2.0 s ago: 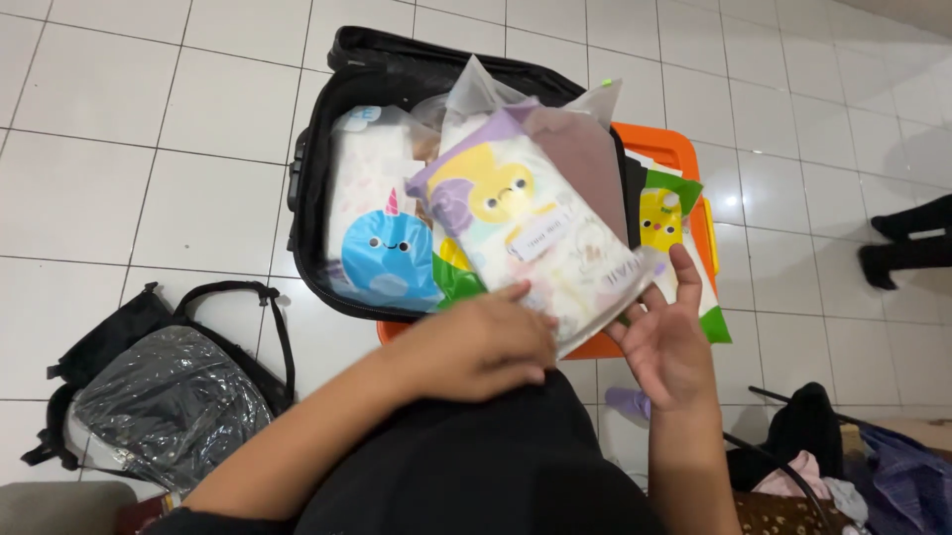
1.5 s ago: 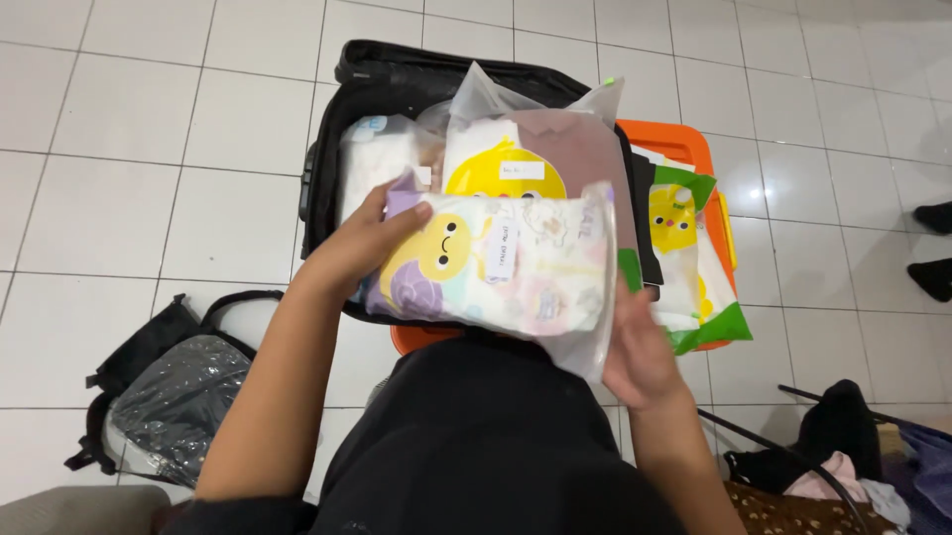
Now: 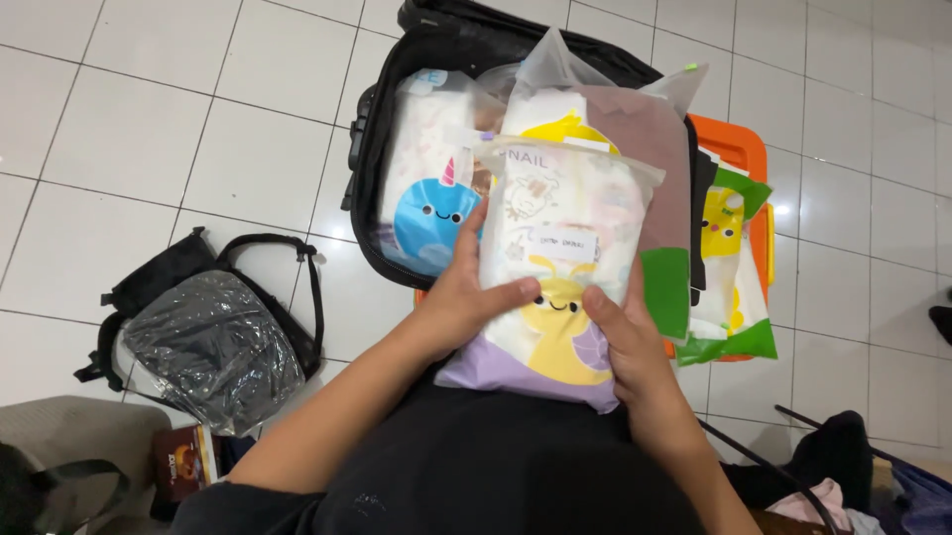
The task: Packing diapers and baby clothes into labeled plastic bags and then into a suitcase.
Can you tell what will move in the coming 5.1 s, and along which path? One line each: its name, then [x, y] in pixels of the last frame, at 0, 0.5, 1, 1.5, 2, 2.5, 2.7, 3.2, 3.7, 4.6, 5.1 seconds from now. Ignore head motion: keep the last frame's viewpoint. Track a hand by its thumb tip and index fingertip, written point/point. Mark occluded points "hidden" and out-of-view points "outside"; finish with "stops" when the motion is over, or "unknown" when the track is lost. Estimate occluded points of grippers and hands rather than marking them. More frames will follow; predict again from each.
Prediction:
purple snail-print zip bag: [550, 267] [449, 173] [418, 155] [385, 154] [367, 161] [367, 161] [367, 161] [367, 161] [384, 143] [505, 182] [528, 199]
small green bird-print zip bag: [721, 250] [721, 250] [721, 250] [705, 237] [947, 197] [842, 237] [768, 236] [765, 181] stops
white printed diaper: hidden hidden hidden hidden [815, 283] [815, 283] [700, 280] [862, 258] [706, 228] [610, 189] [610, 189]
left hand: [534, 286]/[484, 204] [466, 117]/[463, 67] [451, 128]/[459, 93] [398, 110]/[399, 127] [757, 256]/[713, 202] [567, 202]/[546, 134] [578, 208]/[564, 138] [688, 229]/[705, 159] [371, 84]/[307, 72] [468, 248]/[451, 118] [476, 118]/[479, 98]
right hand: [587, 291]/[604, 236] [464, 225]/[490, 162] [443, 270]/[456, 197] [711, 280]/[726, 284] [911, 245]/[929, 198] [781, 236]/[765, 191] [695, 268]/[735, 241] [857, 267]/[895, 245] [722, 217]/[719, 160] [634, 191]/[653, 144] [657, 226]/[662, 208]

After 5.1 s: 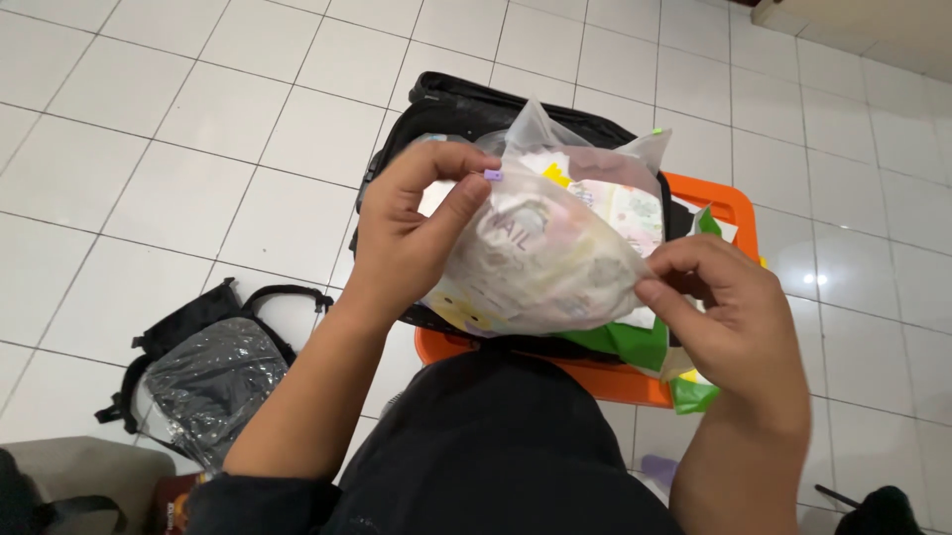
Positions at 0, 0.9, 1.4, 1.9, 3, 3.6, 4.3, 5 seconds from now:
purple snail-print zip bag: [533, 256] [513, 244] [509, 285] [480, 281] [489, 276] [520, 281] [478, 243] [478, 243]
white printed diaper: [622, 220] [622, 220] [622, 220] [622, 220] [622, 220] [603, 253] [583, 342] [609, 349]
left hand: [485, 186]/[488, 170] [465, 128]/[467, 143] [496, 200]/[507, 184] [446, 293]/[443, 167] [475, 289]/[460, 210] [506, 285]/[483, 232] [493, 259]/[576, 271] [580, 341]/[609, 309]
right hand: [648, 285]/[652, 268] [613, 250]/[628, 237] [525, 370]/[536, 354] [505, 379]/[520, 341] [509, 346]/[489, 309] [591, 232]/[601, 170] [611, 418]/[639, 442] [637, 357]/[672, 267]

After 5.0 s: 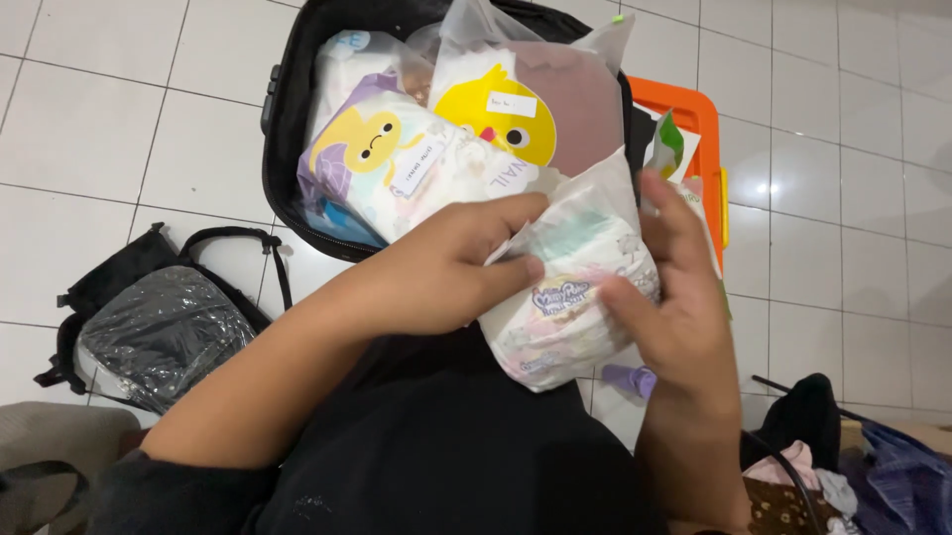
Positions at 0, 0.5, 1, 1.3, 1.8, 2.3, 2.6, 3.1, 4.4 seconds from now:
white printed diaper: [573, 282] [579, 287] [633, 306] [560, 310] [499, 310] [545, 258] [550, 248] [545, 240] [463, 225]
left hand: [542, 274]/[573, 235] [489, 255]/[471, 231] [503, 292]/[467, 263] [478, 237]/[459, 235] [472, 272]/[467, 262] [484, 257]/[471, 259] [502, 274]/[490, 277] [512, 249]/[494, 245] [498, 273]/[492, 272]
right hand: [604, 287]/[643, 182] [629, 273]/[626, 236] [679, 294]/[682, 264] [604, 292]/[602, 262] [511, 257]/[489, 230] [641, 210]/[572, 201] [588, 286]/[552, 230] [580, 252]/[549, 208] [455, 245]/[420, 196]

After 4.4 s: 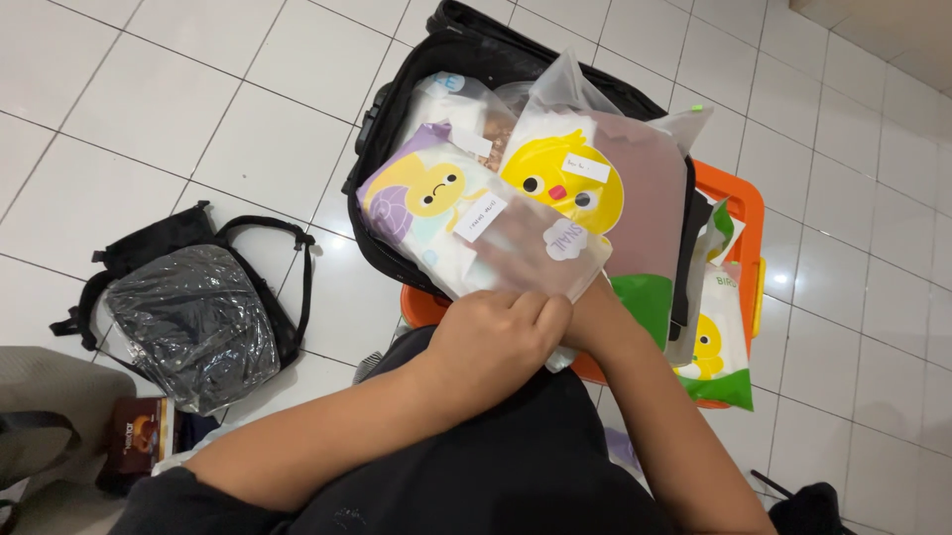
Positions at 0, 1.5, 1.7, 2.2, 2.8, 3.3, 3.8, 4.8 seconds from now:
purple snail-print zip bag: [479, 226] [482, 228] [476, 226] [471, 226] [454, 228] [458, 224] [480, 220] [492, 199]
white printed diaper: [513, 275] [558, 287] [550, 275] [519, 252] [493, 240] [484, 236] hidden hidden
left hand: [541, 328]/[537, 327] [559, 334]/[547, 329] [557, 330]/[545, 323] [560, 342]/[556, 329] [556, 335]/[549, 316] [548, 322]/[533, 317] [544, 246]/[547, 222] [482, 325]/[489, 313]
right hand: [498, 291]/[476, 239] [654, 277]/[567, 243] [624, 262]/[560, 240] [566, 274]/[538, 252] [541, 264]/[526, 241] [546, 273]/[534, 244] [561, 277]/[548, 272] [526, 325]/[520, 317]

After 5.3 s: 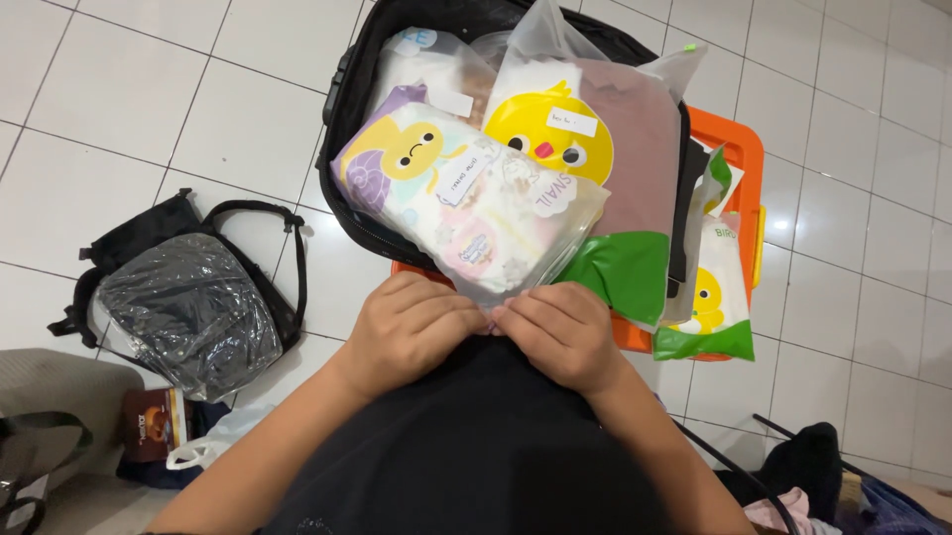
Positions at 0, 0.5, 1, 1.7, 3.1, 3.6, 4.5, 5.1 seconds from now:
purple snail-print zip bag: [464, 190] [461, 194] [457, 208] [442, 154] [402, 142] stops
small green bird-print zip bag: [704, 208] [704, 208] [704, 208] [704, 208] [761, 312] [787, 297] [600, 193] [599, 183]
left hand: [470, 326]/[477, 316] [487, 324]/[480, 312] [444, 336]/[433, 334] [407, 238]/[416, 174] [662, 242]/[664, 216] [740, 272]/[728, 250] [625, 282]/[584, 191] [595, 283]/[573, 189]
right hand: [499, 321]/[499, 311] [498, 321]/[497, 315] [586, 236]/[587, 235] [484, 245]/[490, 215] [835, 345]/[803, 308] outside [689, 313]/[658, 280] [594, 231]/[633, 230]

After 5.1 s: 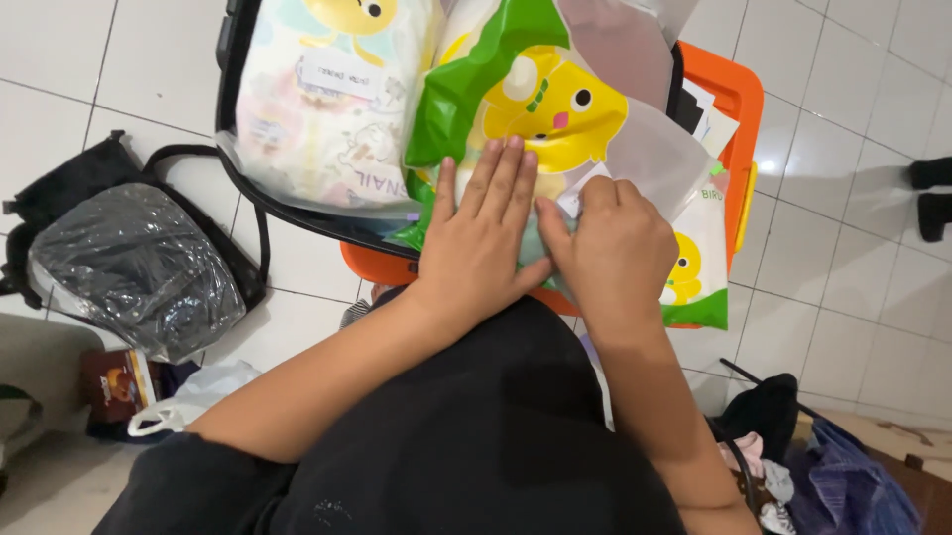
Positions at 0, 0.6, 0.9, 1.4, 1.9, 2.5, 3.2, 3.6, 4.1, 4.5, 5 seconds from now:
small green bird-print zip bag: [558, 149] [559, 142] [551, 142] [551, 148] [554, 149] [555, 143] [557, 150] [548, 150] [540, 155] [546, 188] [590, 197]
left hand: [545, 262]/[525, 156] [534, 244]/[523, 150] [540, 258]/[517, 149] [547, 262]/[514, 147] [548, 263]/[517, 149] [582, 237]/[599, 125] [577, 247]/[589, 129] [573, 249]/[573, 131] [563, 253]/[575, 136] [593, 236]/[564, 142] [630, 170]/[618, 129]
right hand: [546, 205]/[588, 207] [553, 192]/[564, 195] [556, 208]/[565, 206] [574, 195]/[580, 197] [611, 189]/[607, 197] [584, 180]/[600, 189] [615, 194]/[619, 199] [602, 172]/[584, 156] [595, 183]/[597, 176] [634, 200]/[642, 181] [647, 241]/[645, 231]

